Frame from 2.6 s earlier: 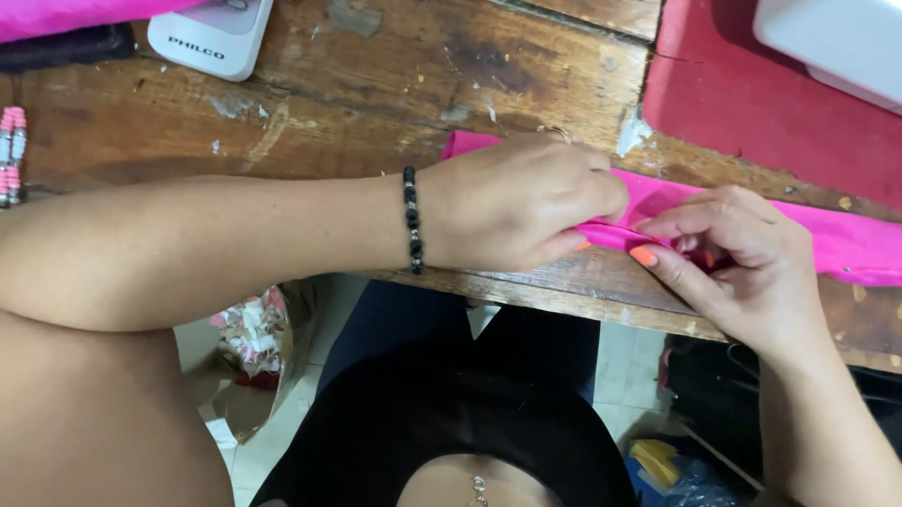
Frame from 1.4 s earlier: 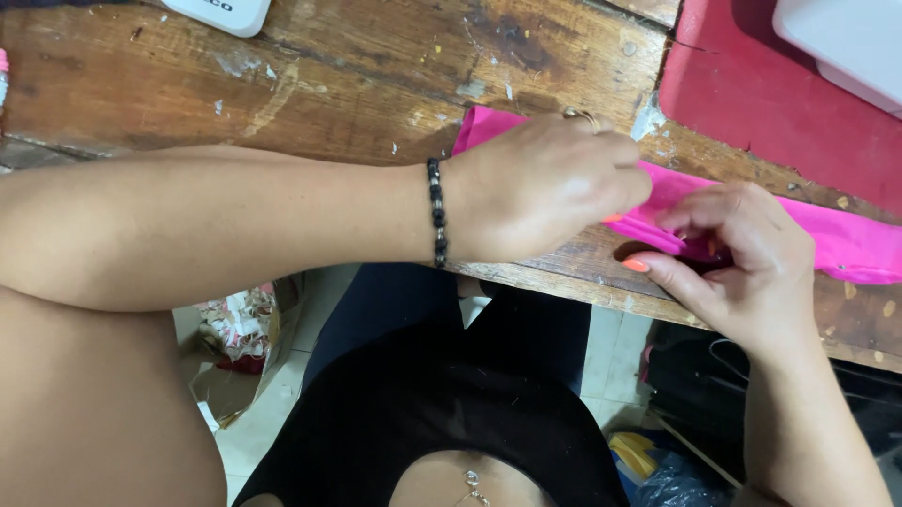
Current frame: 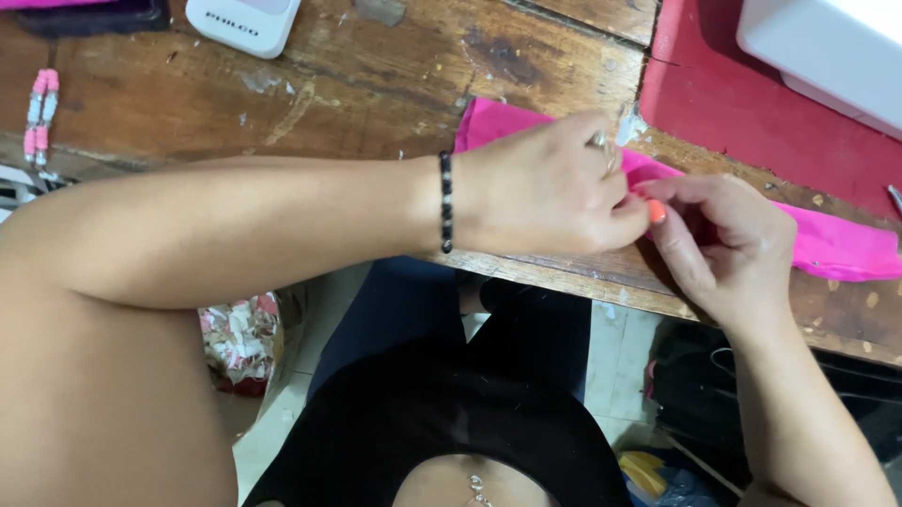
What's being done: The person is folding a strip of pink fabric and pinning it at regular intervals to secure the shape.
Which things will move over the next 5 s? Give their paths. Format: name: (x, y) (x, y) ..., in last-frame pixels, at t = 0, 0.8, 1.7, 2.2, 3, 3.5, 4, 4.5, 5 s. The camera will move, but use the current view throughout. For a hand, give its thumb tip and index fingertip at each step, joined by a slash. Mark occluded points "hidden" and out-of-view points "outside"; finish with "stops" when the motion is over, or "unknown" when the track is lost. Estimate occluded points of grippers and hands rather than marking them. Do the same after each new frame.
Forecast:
pink fabric strip with folded edge: (662, 173) (672, 185) (665, 178) (679, 182) (670, 181) (669, 175) (641, 205) (635, 195) (627, 161)
left hand: (609, 186)/(621, 190) (611, 193)/(586, 212) (617, 190)/(642, 185) (630, 229)/(607, 218) (621, 206)/(605, 208) (609, 207)/(638, 191) (594, 185)/(631, 184) (566, 174)/(620, 178) (565, 216)/(595, 150)
right hand: (655, 208)/(652, 192) (651, 211)/(665, 217) (632, 212)/(648, 215) (633, 226)/(645, 215) (606, 235)/(638, 205) (619, 213)/(639, 213) (617, 200)/(631, 206) (595, 189)/(627, 203) (589, 194)/(600, 180)

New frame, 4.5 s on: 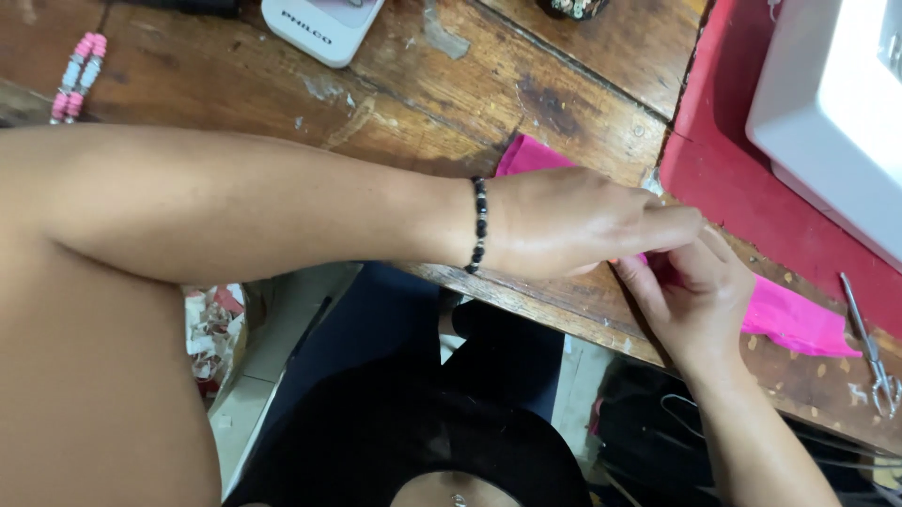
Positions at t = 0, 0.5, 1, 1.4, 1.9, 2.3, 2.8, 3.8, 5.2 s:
pink fabric strip with folded edge: (662, 259) (658, 227) (649, 224) (655, 227) (657, 225) (664, 228) (645, 222) (632, 215) (652, 221)
left hand: (604, 230)/(661, 244) (593, 267)/(638, 214) (594, 234)/(679, 231) (586, 245)/(580, 256) (580, 235)/(604, 250) (586, 251)/(606, 236) (572, 229)/(575, 245) (552, 234)/(551, 234) (566, 284)/(569, 230)
right hand: (619, 245)/(647, 263) (616, 250)/(627, 238) (620, 256)/(623, 242) (610, 258)/(620, 254) (586, 284)/(621, 238) (600, 262)/(612, 251) (597, 267)/(604, 246) (583, 256)/(593, 254) (589, 248)/(594, 245)

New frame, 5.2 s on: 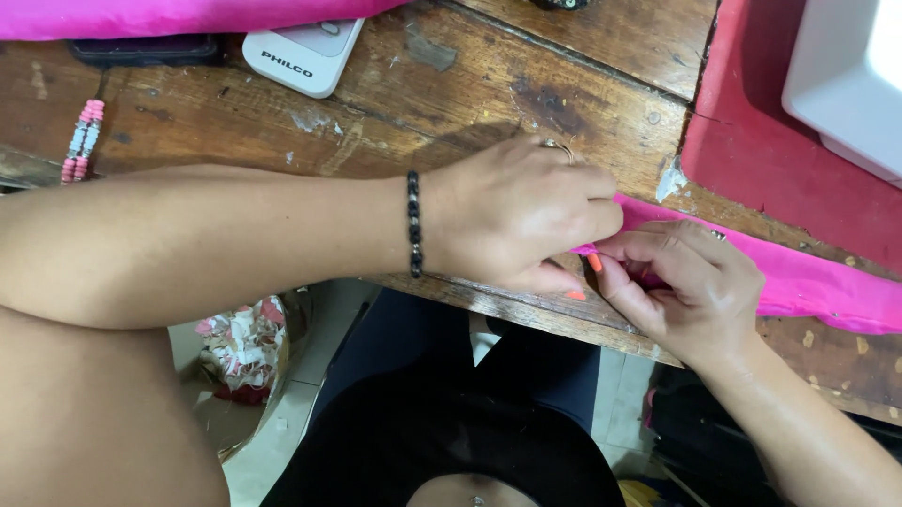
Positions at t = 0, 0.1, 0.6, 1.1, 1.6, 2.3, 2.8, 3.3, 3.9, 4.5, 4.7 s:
pink fabric strip with folded edge: (669, 218) (668, 217) (660, 217) (670, 221) (686, 263) (651, 241) (649, 237) (662, 241) (681, 249) (684, 249) (658, 244)
sequined heart-shaped pincushion: (561, 3) (561, 3) (561, 3) (561, 3) (561, 3) (561, 3) outside outside (606, 92) (570, 7) (570, 7)
small straight pin: hidden hidden hidden hidden hidden hidden hidden hidden (688, 56) (676, 38) (653, 191)
left hand: (579, 292)/(578, 235) (590, 267)/(576, 242) (585, 238)/(573, 238) (594, 263)/(578, 250) (583, 236)/(575, 243) (576, 235)/(561, 251) (574, 234)/(561, 260) (571, 230)/(558, 255) (572, 249)/(561, 254) (574, 248)/(562, 255) (567, 242)/(559, 253)
right hand: (603, 251)/(607, 248) (598, 257)/(606, 252) (598, 255)/(610, 243) (599, 261)/(612, 258) (697, 7)/(695, 54) outside outside outside (697, 76)/(724, 58) (728, 14)/(736, 29) (676, 196)/(661, 200)

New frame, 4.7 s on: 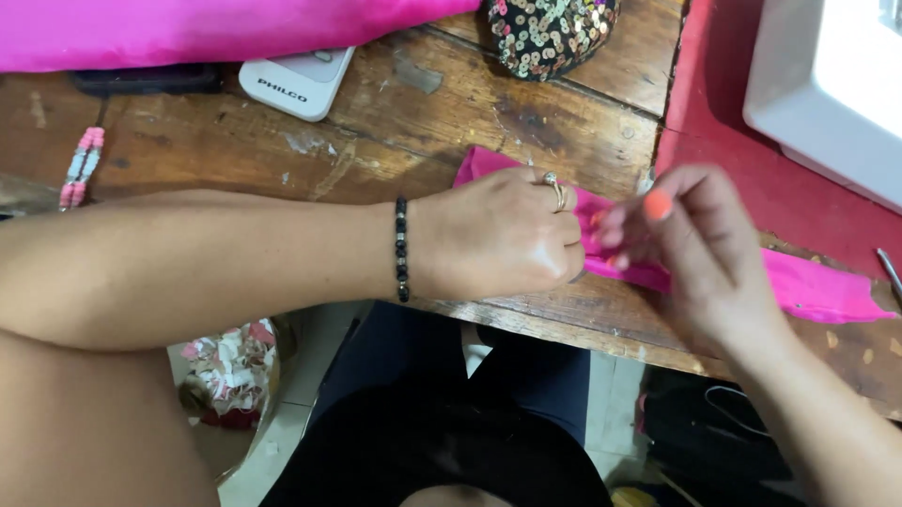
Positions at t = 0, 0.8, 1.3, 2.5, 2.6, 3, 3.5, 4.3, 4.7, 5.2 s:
pink fabric strip with folded edge: (641, 251) (648, 239) (657, 229) (674, 238) (681, 248) (698, 268) (687, 260) stops
small straight pin: (634, 201) (609, 245) (598, 260) (593, 255) (593, 255) (593, 255) hidden hidden hidden hidden
left hand: (556, 251)/(549, 262) (589, 239)/(556, 253) (591, 246)/(556, 255) (568, 222)/(545, 251) (587, 252)/(548, 260) (516, 246)/(521, 241) (634, 325)/(643, 303) (598, 279)/(568, 311) (665, 255)/(694, 272) (642, 256)/(633, 267)
right hand: (655, 206)/(642, 209) (621, 242)/(623, 248) (603, 275)/(610, 254) (614, 293)/(638, 255) (647, 298)/(657, 268) (698, 329)/(697, 309) (665, 286)/(673, 276) (687, 321)/(672, 301) (698, 326)/(684, 309) (752, 312)/(762, 286)

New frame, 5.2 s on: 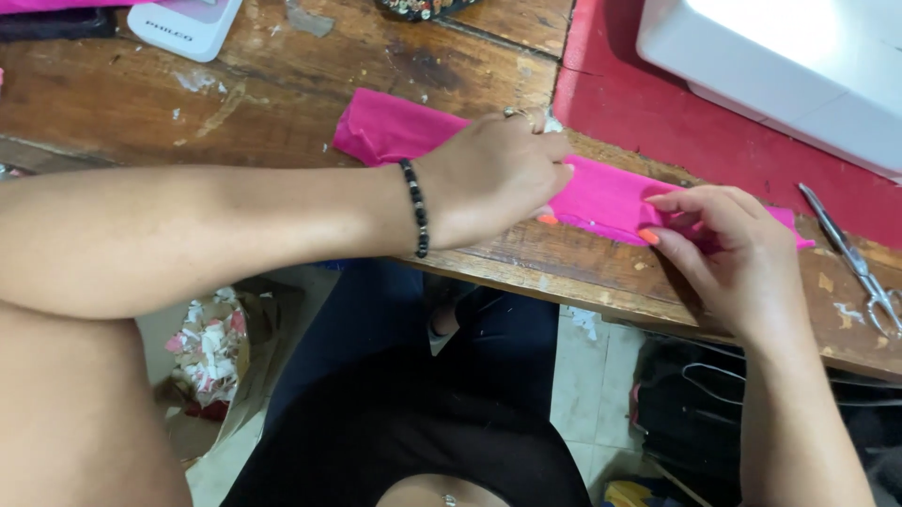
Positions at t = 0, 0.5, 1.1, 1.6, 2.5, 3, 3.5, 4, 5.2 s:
pink fabric strip with folded edge: (586, 190) (573, 185) (571, 183) (576, 191) (584, 198) (670, 221) (569, 184) (589, 171) (470, 191)
left hand: (541, 188)/(530, 197) (666, 193)/(637, 226) (663, 230)/(704, 251) (726, 300)/(729, 275) (712, 283)/(728, 287) (562, 166)/(570, 211) (470, 191)/(481, 187) (491, 192)/(494, 189) (282, 163)/(297, 150)
right hand: (650, 237)/(656, 210) (740, 261)/(722, 240) (813, 278)/(807, 261) (790, 296)/(795, 281) (833, 312)/(811, 289) (770, 289)/(778, 263) (560, 192)/(535, 160) (530, 224)/(514, 207) outside

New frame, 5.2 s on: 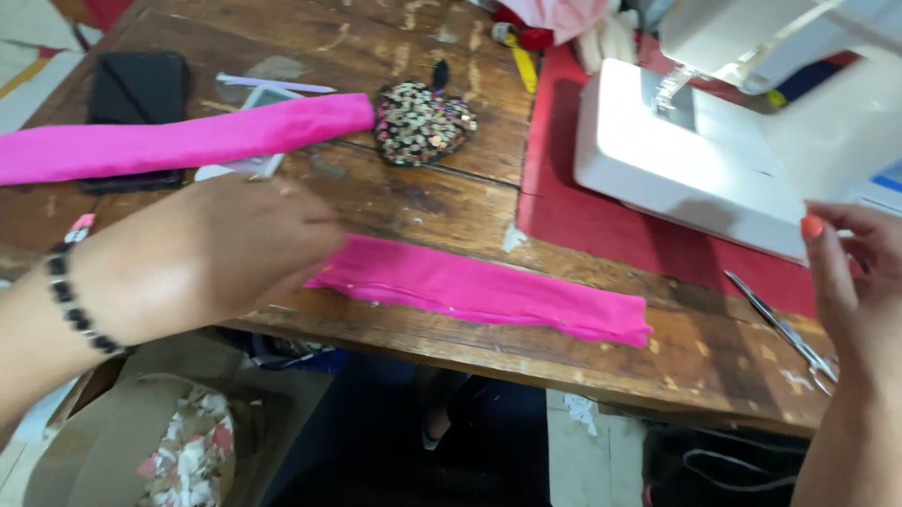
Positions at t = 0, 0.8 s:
left hand: (304, 270)/(316, 259) (399, 313)/(431, 306)
right hand: (812, 221)/(810, 211) (717, 309)/(717, 294)

